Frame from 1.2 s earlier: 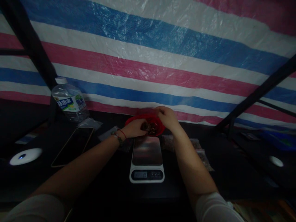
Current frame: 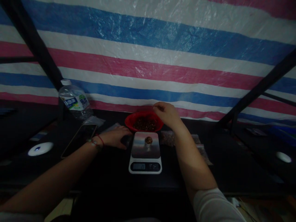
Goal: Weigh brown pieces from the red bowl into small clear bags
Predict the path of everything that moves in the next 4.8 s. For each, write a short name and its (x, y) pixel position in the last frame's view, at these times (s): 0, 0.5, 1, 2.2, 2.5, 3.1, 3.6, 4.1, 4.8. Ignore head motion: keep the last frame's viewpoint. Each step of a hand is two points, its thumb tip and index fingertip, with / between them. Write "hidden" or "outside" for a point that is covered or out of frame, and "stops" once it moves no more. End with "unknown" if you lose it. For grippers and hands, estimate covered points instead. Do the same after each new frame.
small clear cup: hidden (137, 120) (141, 123) (130, 127) stops
left hand: (126, 148)/(133, 136) (143, 125)/(144, 113) (145, 128)/(145, 115) (133, 130)/(133, 124) stops
right hand: (154, 108)/(151, 109) (144, 117)/(141, 120) (140, 124)/(139, 124) (150, 125)/(146, 124) (150, 125)/(146, 124) (149, 129)/(150, 128) (148, 138)/(147, 139) (148, 139)/(147, 139) (134, 158)/(137, 156)

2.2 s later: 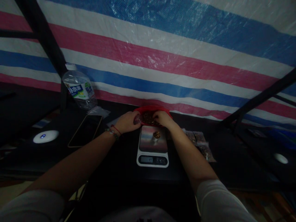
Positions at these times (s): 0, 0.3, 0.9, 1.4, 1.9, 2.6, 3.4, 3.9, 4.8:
right hand: (156, 119)/(152, 118) (156, 119)/(152, 118) (158, 123)/(158, 122) (157, 132)/(156, 133) (157, 133)/(155, 133) (143, 151)/(144, 149) (160, 122)/(158, 120) (163, 121)/(162, 119) (159, 141)/(157, 127)

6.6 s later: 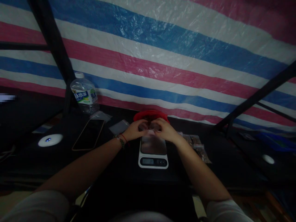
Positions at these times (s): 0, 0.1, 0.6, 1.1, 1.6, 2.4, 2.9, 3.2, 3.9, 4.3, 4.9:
small clear cup: (154, 126) (155, 131) (152, 137) (152, 137) (152, 137) (152, 136) (148, 125) (143, 120) (142, 120) (140, 119) (141, 122)
small clear cup: (143, 126) (135, 118) (136, 122) (139, 124) (138, 123) (138, 133) (137, 139) stops
left hand: (147, 130)/(147, 122) (141, 120)/(139, 114) (140, 124)/(141, 117) (142, 126)/(143, 124) (142, 126)/(143, 123) (150, 142)/(151, 133) (150, 129)/(151, 124) (147, 122)/(146, 120) (147, 122)/(145, 121) (143, 121)/(143, 117) (144, 124)/(144, 121)
right hand: (155, 132)/(150, 124) (156, 135)/(152, 128) (151, 122)/(147, 120) (144, 126)/(142, 126) (145, 126)/(143, 126) (147, 124)/(144, 124) (149, 119)/(146, 118) (146, 116)/(143, 115) (146, 118)/(144, 118) (150, 124)/(146, 124) (148, 126)/(146, 126)

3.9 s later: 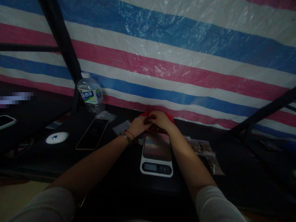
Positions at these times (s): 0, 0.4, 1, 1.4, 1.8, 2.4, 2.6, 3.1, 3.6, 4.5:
right hand: (150, 120)/(148, 119) (154, 126)/(151, 126) (152, 128)/(150, 128) (157, 130)/(154, 127) (155, 128)/(153, 127) (153, 120)/(150, 119) (151, 121)/(148, 120) (150, 120)/(147, 117) (154, 120)/(149, 120) (154, 128)/(151, 127)

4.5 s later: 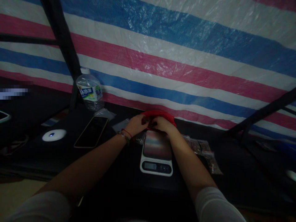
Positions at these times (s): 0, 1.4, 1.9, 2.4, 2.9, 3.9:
right hand: (154, 126)/(151, 126) (160, 132)/(158, 127) (160, 128)/(157, 126) (157, 127)/(155, 126) (157, 126)/(155, 126) (152, 120)/(149, 120)

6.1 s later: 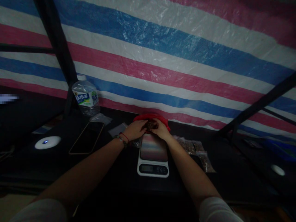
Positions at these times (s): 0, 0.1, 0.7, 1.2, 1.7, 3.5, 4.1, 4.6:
small clear cup: (151, 125) (151, 125) (155, 128) (156, 140) (155, 141) (158, 127) (157, 128) (157, 133)
small clear cup: (136, 144) (136, 144) (136, 144) (137, 140) (141, 127) (135, 122) (136, 123) (137, 125)
left hand: (146, 129)/(148, 121) (146, 129)/(149, 121) (142, 135)/(146, 128) (137, 150)/(145, 137) (142, 129)/(142, 123) (140, 123)/(138, 121) (140, 123)/(138, 121) (142, 126)/(141, 123)
right hand: (151, 130)/(151, 119) (150, 130)/(150, 119) (153, 131)/(152, 121) (155, 146)/(154, 131) (163, 135)/(162, 127) (154, 131)/(157, 124) (154, 130)/(155, 125) (154, 137)/(156, 130)

